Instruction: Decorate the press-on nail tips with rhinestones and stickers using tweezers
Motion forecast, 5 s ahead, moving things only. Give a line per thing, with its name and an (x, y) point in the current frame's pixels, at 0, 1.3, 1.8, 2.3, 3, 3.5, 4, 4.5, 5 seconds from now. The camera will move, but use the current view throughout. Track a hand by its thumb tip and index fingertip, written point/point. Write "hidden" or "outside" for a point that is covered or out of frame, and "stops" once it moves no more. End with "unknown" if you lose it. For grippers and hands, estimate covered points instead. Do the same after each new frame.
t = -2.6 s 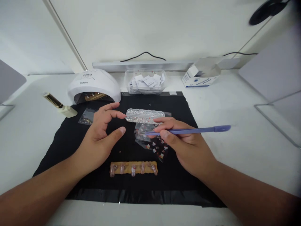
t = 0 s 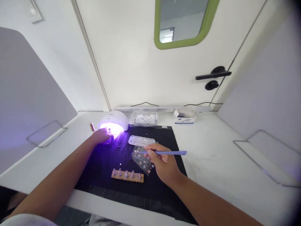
blue tweezers: (164, 153) (166, 150) (166, 150) (169, 163) (158, 157) (156, 159) (155, 158) stops
right hand: (147, 149)/(143, 149) (150, 147)/(146, 145) (150, 146)/(148, 144) (152, 162)/(146, 161) (147, 162)/(144, 159) (146, 166)/(141, 162) (145, 164)/(141, 161) stops

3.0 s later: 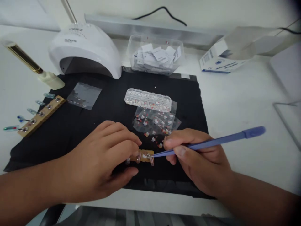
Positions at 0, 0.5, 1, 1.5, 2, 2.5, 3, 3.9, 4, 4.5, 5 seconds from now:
blue tweezers: (207, 144) (204, 150) (193, 142) (191, 137) (191, 137) (191, 138) (192, 138) (257, 130) (259, 129) (239, 122) (233, 118)
left hand: (134, 162)/(137, 158) (137, 160)/(141, 157) (136, 161)/(138, 160) (137, 161)/(139, 161) (136, 161)/(139, 160) (136, 160)/(138, 157) (137, 161)/(143, 160) (116, 149)/(132, 124) (107, 134)/(120, 106) (126, 125)/(126, 103) (145, 115)/(146, 94)
right hand: (169, 144)/(167, 143) (166, 150)/(161, 151) (161, 145)/(159, 145) (160, 141)/(158, 141) (160, 142)/(158, 142) (160, 142)/(158, 142) (160, 143)/(158, 142) (197, 121)/(200, 125) (202, 119)/(203, 121) (194, 110)/(186, 113) (194, 108)/(186, 111)

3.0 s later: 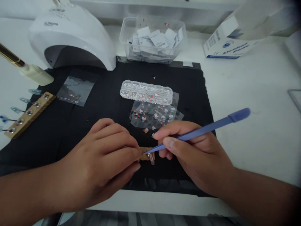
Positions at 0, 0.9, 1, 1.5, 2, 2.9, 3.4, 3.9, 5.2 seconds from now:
blue tweezers: (198, 132) hidden hidden (257, 111) (248, 107) hidden hidden hidden hidden
clear sheet of cartoon stickers: (154, 110) (154, 110) (154, 110) (154, 110) (157, 115) (168, 124) (174, 137) (180, 122) (173, 116)
left hand: (135, 161)/(141, 159) (108, 150)/(124, 119) (96, 132)/(109, 98) (120, 121)/(121, 97) (143, 109)/(144, 86) (135, 112)/(139, 104) unknown
right hand: (159, 139)/(157, 139) (205, 111)/(209, 116) (210, 109)/(212, 111) (199, 100)/(190, 103) (200, 97)/(190, 101) unknown

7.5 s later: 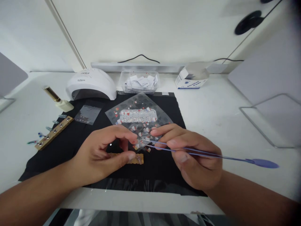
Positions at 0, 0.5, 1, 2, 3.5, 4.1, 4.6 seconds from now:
blue tweezers: (207, 154) (209, 163) (204, 160) (203, 166) (197, 151) (203, 172) (201, 166)
clear sheet of cartoon stickers: (139, 119) (136, 121) (131, 117) (133, 119) (133, 120) (136, 123) (135, 121)
left hand: (133, 153)/(139, 141) (133, 155)/(140, 140) (129, 149)/(136, 137) (131, 147)/(139, 138) (133, 151)/(139, 144) (130, 151)/(138, 146) (130, 152)/(140, 151)
right hand: (174, 154)/(169, 145) (170, 164)/(160, 156) (166, 160)/(158, 154) (164, 162)/(154, 157) (173, 156)/(167, 153) (172, 173)/(161, 171) (168, 165)/(158, 163)

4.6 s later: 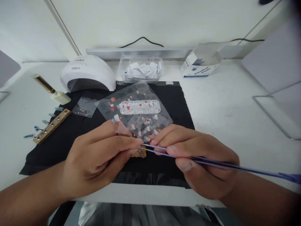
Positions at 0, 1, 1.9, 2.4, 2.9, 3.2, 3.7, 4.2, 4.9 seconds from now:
blue tweezers: (219, 164) (217, 161) (215, 153) (211, 154) (206, 159) (203, 159) (202, 159) (203, 159) (209, 142)
clear sheet of cartoon stickers: (135, 111) (136, 112) (134, 110) (137, 116) (139, 122) (138, 121) (137, 122) (137, 122) (130, 109)
left hand: (131, 146)/(142, 145) (133, 146)/(143, 136) (132, 143)/(145, 136) (131, 141)/(142, 138) (136, 142)/(143, 141) (136, 144)/(144, 143) (136, 145)/(143, 144) (137, 144)/(145, 143) (134, 140)/(139, 124)
right hand: (175, 160)/(164, 160) (182, 161)/(171, 156) (183, 154)/(172, 150) (179, 156)/(168, 152) (171, 157)/(161, 153) (171, 156)/(160, 155) (171, 159)/(161, 157) (169, 158)/(160, 157) (180, 147)/(174, 140)

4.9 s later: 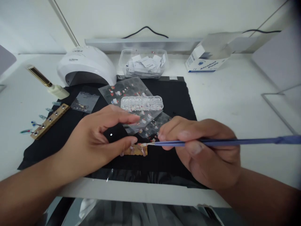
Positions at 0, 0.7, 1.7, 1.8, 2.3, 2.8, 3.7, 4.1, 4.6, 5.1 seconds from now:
blue tweezers: (223, 143) (194, 122) (205, 129) (202, 130) (191, 135) hidden (142, 131) (134, 133) (136, 150) (134, 150)
clear sheet of cartoon stickers: (131, 104) (142, 110) stops
small cartoon sticker: (144, 145) (147, 150) (126, 120) (124, 115) (104, 122) (83, 131) (90, 135) (86, 138) (88, 157) (90, 152)
left hand: (136, 137)/(141, 121) (124, 140)/(134, 133) (119, 120)/(123, 123) (116, 116)/(122, 117) (118, 118)/(127, 117) (72, 135)/(83, 134) (84, 136)/(92, 137) (93, 132)/(100, 131) (102, 154)/(106, 145) (103, 153)/(103, 151)
right hand: (186, 146)/(182, 139) (164, 132)/(165, 133) (176, 134)/(172, 133) (174, 134)/(170, 134) (163, 134)/(160, 134) (136, 129)/(128, 132) (123, 130)/(118, 133) (117, 129)/(109, 131) (113, 148)/(99, 153) (110, 147)/(101, 150)

